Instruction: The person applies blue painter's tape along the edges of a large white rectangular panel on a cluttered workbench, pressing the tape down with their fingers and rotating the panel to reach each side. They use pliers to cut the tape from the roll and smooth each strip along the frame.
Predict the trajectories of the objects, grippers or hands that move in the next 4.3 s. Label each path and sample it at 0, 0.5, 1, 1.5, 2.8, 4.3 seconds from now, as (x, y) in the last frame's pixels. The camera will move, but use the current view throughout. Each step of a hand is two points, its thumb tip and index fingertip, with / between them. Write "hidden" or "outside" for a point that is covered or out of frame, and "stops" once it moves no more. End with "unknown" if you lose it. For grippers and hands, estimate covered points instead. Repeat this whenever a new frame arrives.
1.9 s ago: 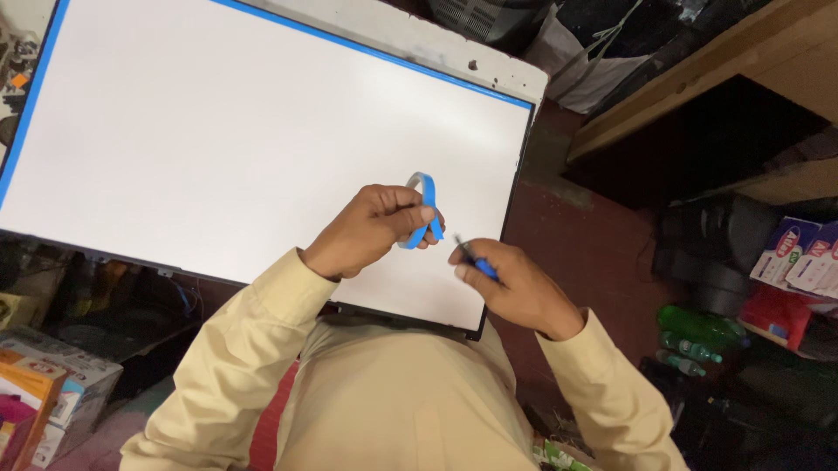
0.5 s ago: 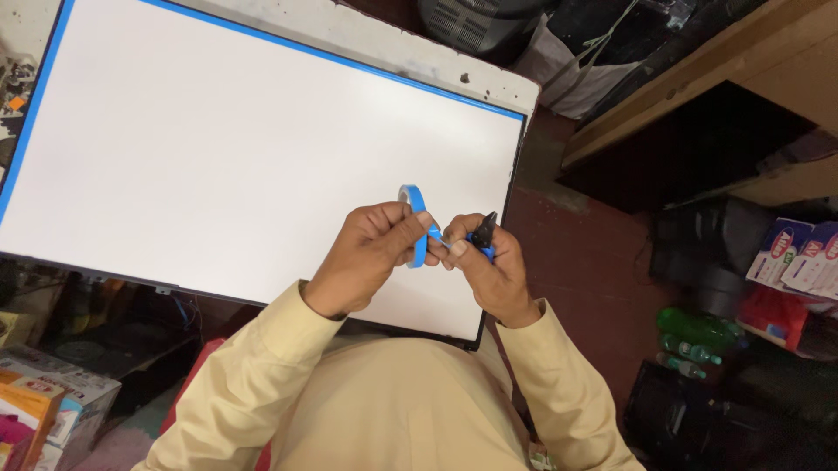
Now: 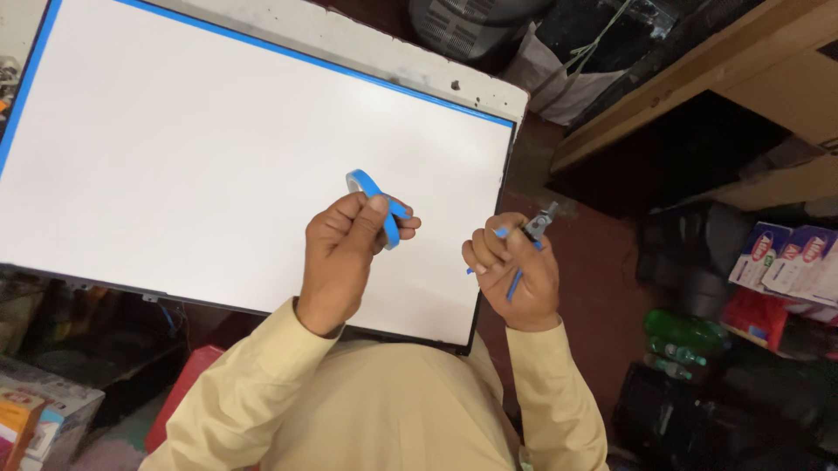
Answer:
blue tape roll: (375, 207) (331, 196) (323, 196) (348, 198) (390, 145) (492, 207)
blue-handled cutting pliers: (530, 238) (511, 209) (514, 185) (553, 78) (424, 71) (424, 71)
small blue tape scrap: (501, 233) (480, 210) (471, 182) hidden hidden hidden
left hand: (375, 200)/(397, 212) (339, 195)/(363, 193) (338, 213)/(338, 178) (365, 211)/(365, 197) (397, 163)/(392, 150) (487, 183)/(487, 181)
right hand: (517, 232)/(504, 241) (491, 207)/(491, 212) (482, 181)/(482, 168) (518, 78)/(530, 86) (455, 97)/(448, 83) (482, 225)/(486, 210)

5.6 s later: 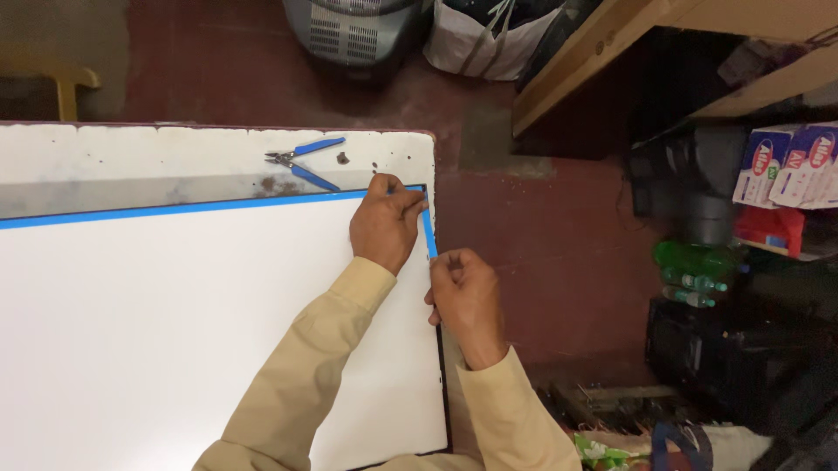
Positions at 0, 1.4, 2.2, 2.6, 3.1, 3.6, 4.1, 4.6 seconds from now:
left hand: (422, 203)/(421, 198) (429, 206)/(431, 217) stops
right hand: (434, 260)/(433, 268) (449, 246)/(443, 252) (444, 249)/(439, 257) stops

